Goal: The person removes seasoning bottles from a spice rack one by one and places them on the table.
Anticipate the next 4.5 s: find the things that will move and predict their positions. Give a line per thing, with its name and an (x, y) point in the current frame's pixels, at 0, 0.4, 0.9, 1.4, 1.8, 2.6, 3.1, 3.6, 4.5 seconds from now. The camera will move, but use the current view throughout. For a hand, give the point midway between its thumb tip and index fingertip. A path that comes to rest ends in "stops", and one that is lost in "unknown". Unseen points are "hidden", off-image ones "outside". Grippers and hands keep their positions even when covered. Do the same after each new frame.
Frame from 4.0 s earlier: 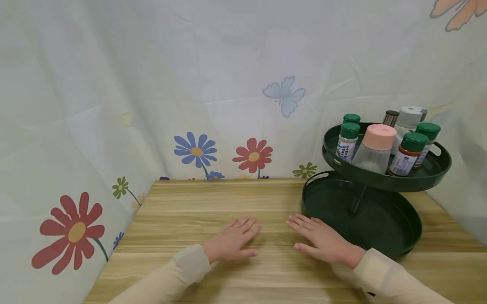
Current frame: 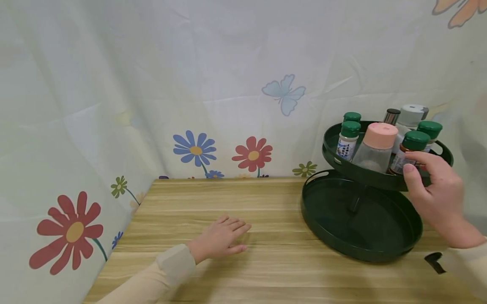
right hand: (405, 158) (425, 152) (434, 151) (441, 152) (440, 153) (444, 156) (446, 158) (437, 161) (440, 165)

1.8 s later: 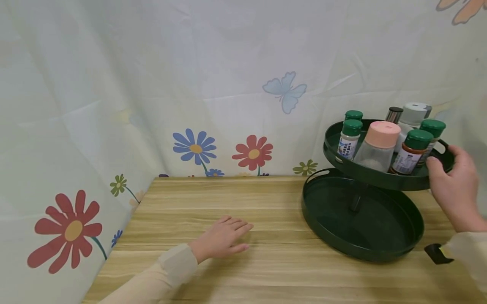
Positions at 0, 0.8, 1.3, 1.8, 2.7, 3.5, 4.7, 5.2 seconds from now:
left hand: (254, 233) (272, 227) (285, 222) (298, 215) (319, 188) (335, 172) (369, 154) (373, 150)
right hand: (443, 152) (447, 156) (449, 158) (440, 160) (443, 164) (441, 166) (441, 165) (438, 161)

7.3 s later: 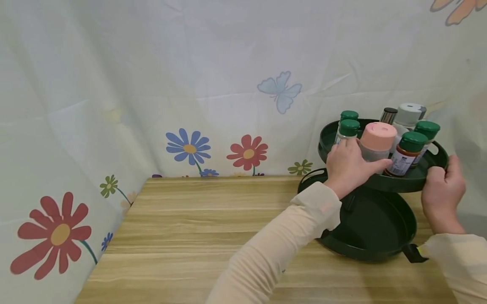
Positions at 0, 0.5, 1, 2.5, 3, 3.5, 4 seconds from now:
clear shaker bottle with pink cap: (374, 147) (370, 139) (371, 136) (317, 153) (297, 165) (281, 174) (268, 182)
left hand: (374, 153) (372, 140) (373, 137) (320, 151) (301, 163) (286, 172) (275, 179)
right hand: (434, 162) (434, 166) (435, 165) (432, 162) (445, 160) stops

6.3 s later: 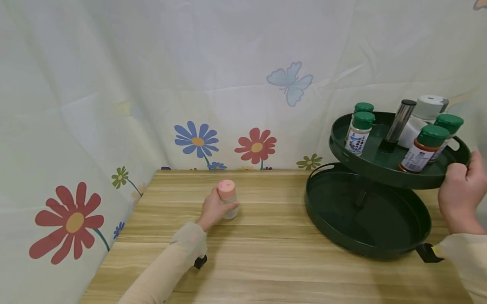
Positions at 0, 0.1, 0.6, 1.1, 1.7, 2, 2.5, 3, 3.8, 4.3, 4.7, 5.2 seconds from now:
left hand: (234, 194) (235, 194) (235, 196) (233, 198) (232, 196) (229, 199) (224, 204) (220, 200) (226, 188) (238, 187) (249, 184) (262, 183)

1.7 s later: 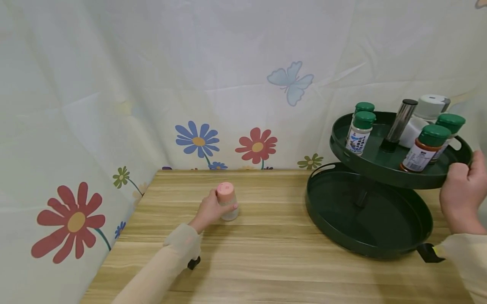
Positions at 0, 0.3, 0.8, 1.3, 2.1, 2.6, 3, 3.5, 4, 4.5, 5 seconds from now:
left hand: (233, 196) (230, 198) (225, 204) (221, 199) (227, 188) (239, 187) (249, 184) (262, 183) (278, 181) (291, 177) (307, 169)
right hand: (467, 159) (469, 157) (467, 157) (469, 158) (469, 159) (469, 158) (468, 155) (467, 154) (455, 156) (467, 156) (470, 155)

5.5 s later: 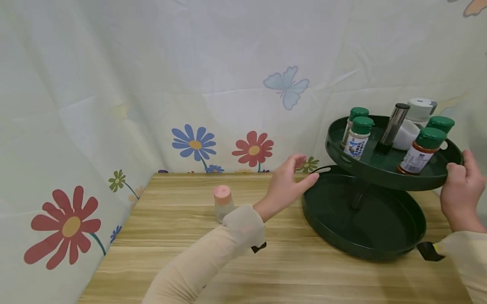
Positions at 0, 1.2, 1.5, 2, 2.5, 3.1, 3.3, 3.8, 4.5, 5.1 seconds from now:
white seasoning bottle with green cap and blue print: (358, 139) (358, 139) (358, 139) (358, 139) (357, 140) (359, 141) (360, 143) (361, 143) (361, 139) (358, 127)
left hand: (314, 165) (345, 148) (349, 144) (356, 144) (362, 144) (363, 146) (364, 149) (364, 151) (366, 146) (363, 131)

